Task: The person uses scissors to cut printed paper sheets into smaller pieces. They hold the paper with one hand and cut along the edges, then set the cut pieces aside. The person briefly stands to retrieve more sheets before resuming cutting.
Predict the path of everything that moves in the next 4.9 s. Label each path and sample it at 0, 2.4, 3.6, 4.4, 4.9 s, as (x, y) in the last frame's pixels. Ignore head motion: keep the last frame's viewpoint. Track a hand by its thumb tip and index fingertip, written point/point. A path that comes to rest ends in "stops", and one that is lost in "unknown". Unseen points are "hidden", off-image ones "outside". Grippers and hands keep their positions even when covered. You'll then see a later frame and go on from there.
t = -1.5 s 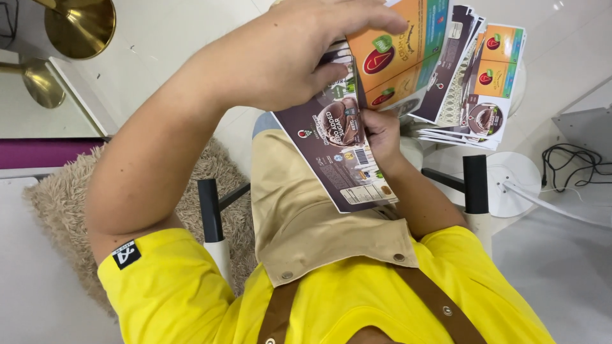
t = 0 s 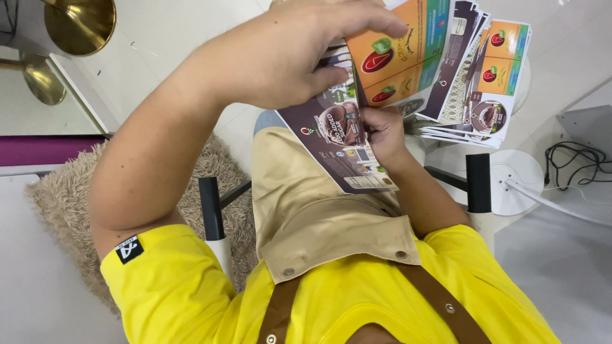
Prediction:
purple ice cream label sheets: (337, 132) hidden (260, 60) (238, 74) (238, 90)
orange and teal printed label sheets: (400, 53) hidden (479, 87) stops
white-handled scissors: hidden hidden (351, 46) (387, 80) (319, 118)

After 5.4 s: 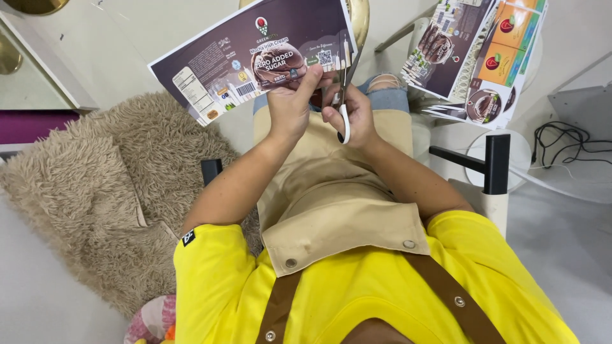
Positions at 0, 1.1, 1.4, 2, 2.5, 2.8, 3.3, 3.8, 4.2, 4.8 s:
purple ice cream label sheets: (256, 57) (275, 67) (277, 67) (280, 88) (270, 79) (268, 76) (267, 72) (270, 67) (274, 53) (274, 56)
white-handled scissors: (342, 94) (370, 90) (372, 91) (377, 91) (383, 95) (381, 92) (379, 85) (374, 78) (364, 64) (343, 57)
left hand: (319, 67)/(323, 71) (347, 68)/(345, 74) (349, 68)/(345, 75) (358, 75)/(363, 77) (358, 75)/(366, 74) (354, 76)/(356, 77) (350, 73)/(350, 76) (346, 63)/(342, 78) (341, 58)/(338, 62) (323, 60)/(320, 59)
right hand: (324, 109)/(327, 105) (350, 102)/(346, 92) (352, 103)/(345, 89) (358, 102)/(355, 92) (362, 109)/(358, 94) (360, 107)/(355, 96) (357, 101)/(358, 99) (350, 94)/(355, 96) (345, 70)/(345, 77) (328, 63)/(331, 72)

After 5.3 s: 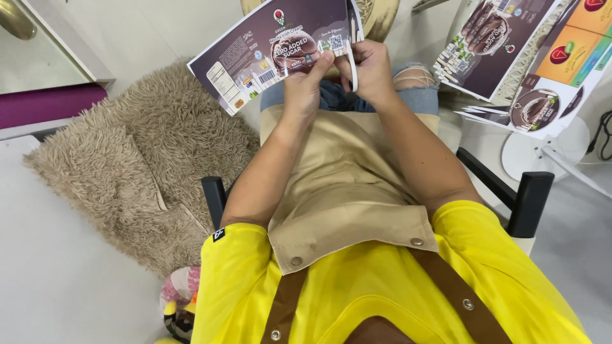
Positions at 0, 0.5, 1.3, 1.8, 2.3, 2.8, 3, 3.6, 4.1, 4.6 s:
purple ice cream label sheets: (274, 53) (278, 43) (263, 16) (221, 26) (229, 63) (211, 83) (203, 91) (243, 99) (256, 94) (256, 92)
white-handled scissors: (350, 48) (343, 41) (366, 32) (358, 88) (356, 126) (363, 137) (367, 137) (375, 151) (376, 150) (376, 143)
left hand: (329, 53)/(325, 51) (328, 43)/(324, 49) (302, 62)/(292, 54) (277, 40)/(188, 14) (294, 85)/(188, 45) (299, 107)/(189, 79) (302, 117)/(192, 100) (295, 119)/(167, 79) (297, 116)/(180, 63) (299, 113)/(182, 62)
right hand: (332, 54)/(338, 70) (328, 48)/(332, 56) (338, 42)/(349, 28) (345, 103)/(335, 90) (334, 151)/(332, 126) (341, 169)/(334, 136) (345, 169)/(344, 137) (352, 185)/(349, 157) (354, 184)/(356, 160) (350, 171)/(356, 158)

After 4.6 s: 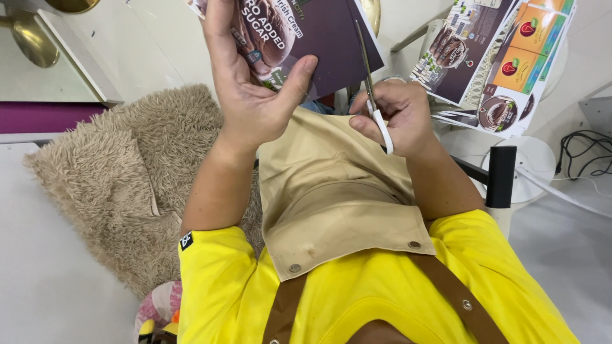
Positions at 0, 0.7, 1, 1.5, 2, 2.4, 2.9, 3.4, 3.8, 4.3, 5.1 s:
purple ice cream label sheets: (277, 29) (277, 23) (278, 20) (282, 19) (301, 36) (310, 41) (314, 37) (311, 36) (309, 33) (312, 31) (315, 50)
white-handled scissors: (371, 96) (371, 90) (372, 88) (366, 95) (382, 98) (388, 97) (390, 98) (387, 98) (385, 96) (384, 94) (382, 100)
left hand: (309, 56)/outside (310, 58)/outside (312, 55)/outside (304, 41)/outside (333, 75)/(287, 9) (346, 92)/(314, 33) (347, 94)/(312, 27) (345, 95)/(309, 28) (344, 95)/(308, 27) (343, 98)/(304, 28) (340, 83)/(298, 16)
right hand: (350, 120)/(354, 115) (350, 117)/(357, 114) (351, 118)/(357, 113) (353, 138)/(372, 69) (355, 118)/(352, 96) (366, 125)/(358, 95) (361, 128)/(359, 97) (362, 118)/(367, 110) (360, 117)/(366, 108) (361, 118)/(370, 111) (353, 121)/(359, 107)

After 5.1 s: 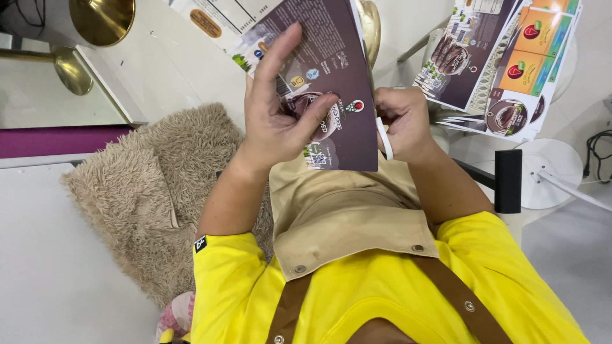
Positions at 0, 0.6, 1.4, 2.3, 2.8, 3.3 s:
purple ice cream label sheets: (306, 67) (306, 66) (321, 74) (333, 83) (348, 90) (349, 94)
white-handled scissors: (377, 109) (376, 103) (383, 97) (389, 90) (400, 87) (400, 90)
left hand: (333, 95)/(288, 38) (332, 98)/(289, 38) (349, 113)/(325, 51) (355, 123)/(339, 62) (362, 133)/(359, 73) (361, 137)/(359, 78)
right hand: (350, 130)/(356, 116) (351, 123)/(359, 114) (353, 121)/(357, 100) (360, 111)/(366, 98) (357, 97)/(371, 91) (365, 100)/(395, 53)

